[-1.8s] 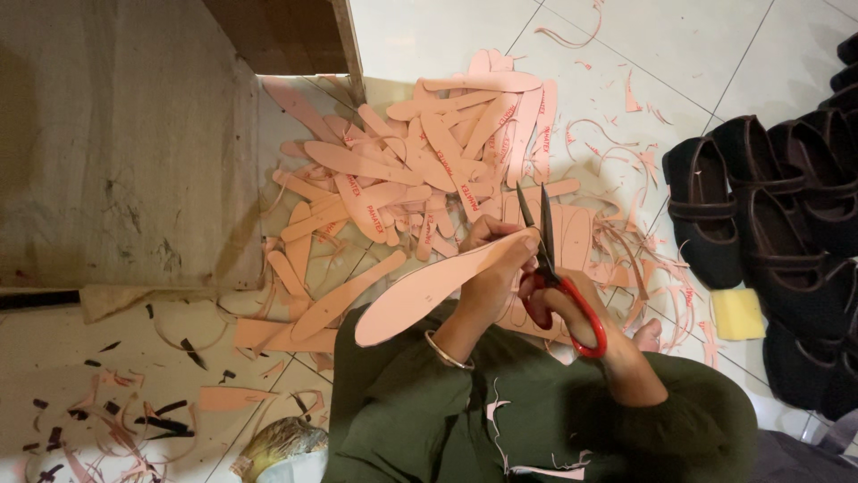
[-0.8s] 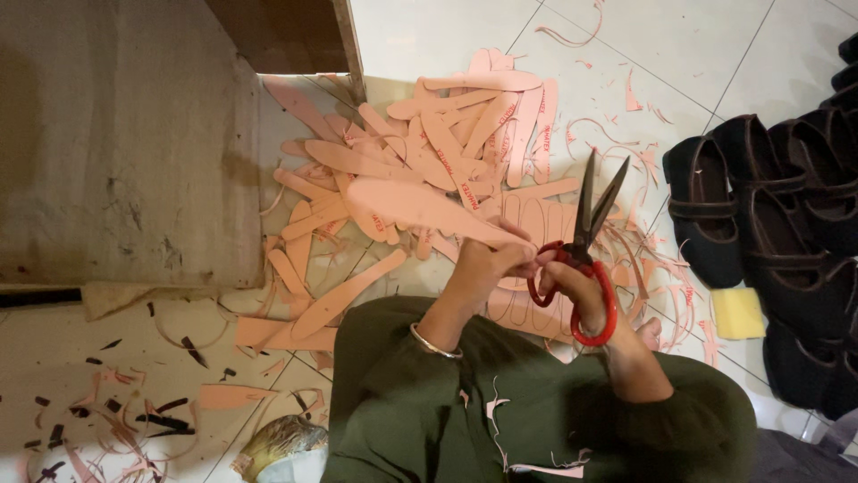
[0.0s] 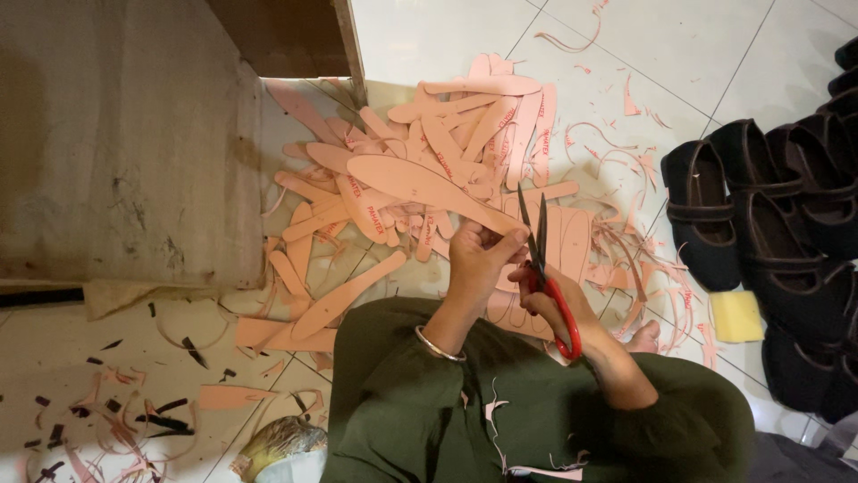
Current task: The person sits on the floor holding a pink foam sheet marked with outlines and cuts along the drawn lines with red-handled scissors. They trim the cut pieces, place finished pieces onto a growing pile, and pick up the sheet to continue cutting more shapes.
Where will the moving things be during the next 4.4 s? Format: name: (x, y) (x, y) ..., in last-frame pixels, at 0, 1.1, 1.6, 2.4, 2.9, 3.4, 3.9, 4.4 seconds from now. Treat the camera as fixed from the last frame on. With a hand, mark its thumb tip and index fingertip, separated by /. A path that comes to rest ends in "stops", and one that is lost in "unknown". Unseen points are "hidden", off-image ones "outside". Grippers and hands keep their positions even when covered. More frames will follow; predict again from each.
red-handled scissors: (540, 272) (544, 272) (557, 262) (549, 266) (538, 273) (542, 270) (547, 275) (549, 274)
pink foam insole piece: (436, 193) (438, 205) (447, 194) (469, 171) (448, 173) (484, 167) (497, 174) (503, 181)
left hand: (520, 231)/(515, 225) (529, 239)/(528, 237) (517, 234)/(523, 237) (504, 226)/(502, 201) (505, 220)/(493, 205) (508, 223)/(498, 203) (515, 231)/(506, 225) (520, 235)/(511, 232)
right hand: (530, 299)/(515, 282) (531, 289)/(523, 289) (541, 275)/(541, 292) (537, 292)/(528, 281) (529, 298)/(520, 291) (534, 296)/(525, 290) (535, 295)/(531, 301) (531, 289)/(523, 293)

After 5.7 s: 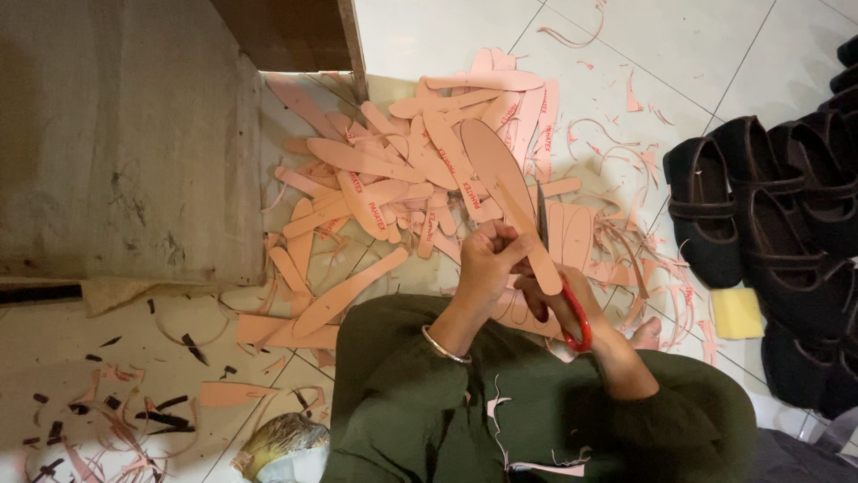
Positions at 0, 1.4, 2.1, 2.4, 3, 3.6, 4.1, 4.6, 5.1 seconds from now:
red-handled scissors: (550, 264) (541, 270) (539, 271) (544, 271) (535, 276) (543, 274) (534, 281) (538, 278) (542, 271)
pink foam insole piece: (511, 203) (510, 227) (511, 239) (518, 244) (516, 261) (521, 268) (517, 274) (518, 286) (519, 294)
left hand: (525, 237)/(515, 238) (520, 234)/(517, 231) (517, 230)/(514, 223) (523, 235)/(521, 233) (511, 224)/(508, 228) (521, 231)/(525, 240) (510, 229)/(509, 224) (518, 230)/(520, 231) (522, 230)/(526, 229)
right hand: (534, 279)/(517, 283) (518, 286)/(514, 296) (520, 280)/(512, 297) (524, 273)/(514, 284) (517, 280)/(513, 290) (522, 282)/(517, 287) (518, 289)/(518, 300) (524, 292)/(522, 306) (527, 299)/(526, 301)

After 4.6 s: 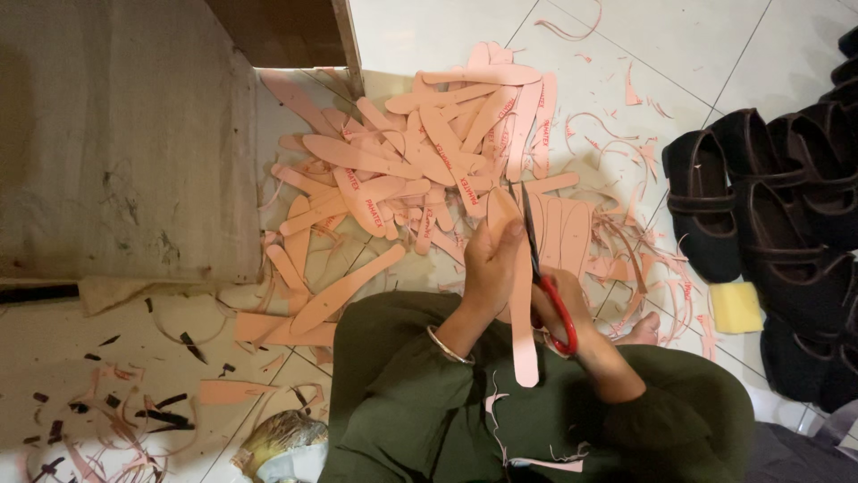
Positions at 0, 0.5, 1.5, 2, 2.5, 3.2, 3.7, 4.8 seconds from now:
red-handled scissors: (538, 274) (541, 267) (550, 266) (557, 261) (595, 233) (654, 216) (589, 236) (553, 259)
pink foam insole piece: (517, 282) (518, 290) (521, 298) (521, 304) (526, 307) (526, 224) (465, 218) (448, 216)
left hand: (516, 225)/(519, 226) (520, 226)/(525, 224) (535, 237)/(538, 236) (543, 246)/(546, 244) (564, 288)/(556, 276) (498, 218)/(503, 208) (533, 241)/(538, 224) (526, 233)/(530, 232)
right hand: (523, 287)/(522, 301) (526, 295)/(525, 297) (537, 287)/(532, 303) (548, 285)/(554, 303) (574, 241)/(576, 252) (619, 221)/(624, 237) (569, 250)/(555, 260) (548, 285)/(532, 287)

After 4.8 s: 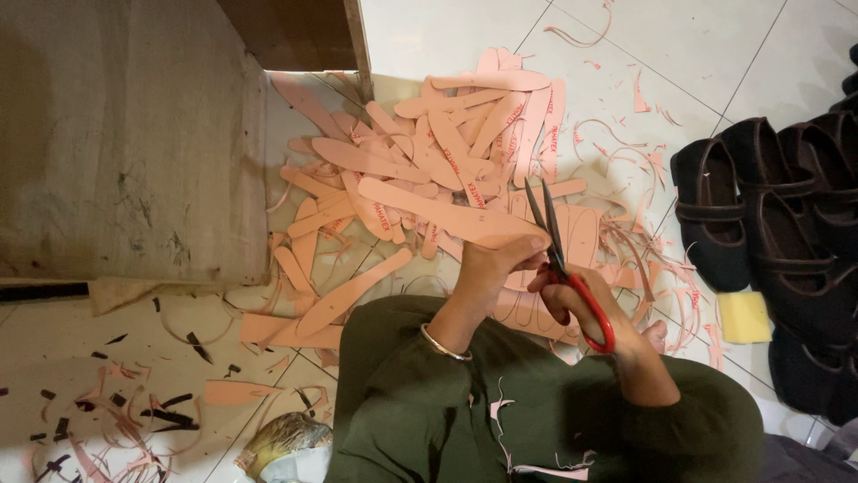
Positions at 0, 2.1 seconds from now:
red-handled scissors: (559, 266) (683, 225)
pink foam insole piece: (456, 221) (383, 169)
left hand: (533, 239)/(537, 238) outside
right hand: (554, 291)/(538, 293) (665, 226)/(651, 228)

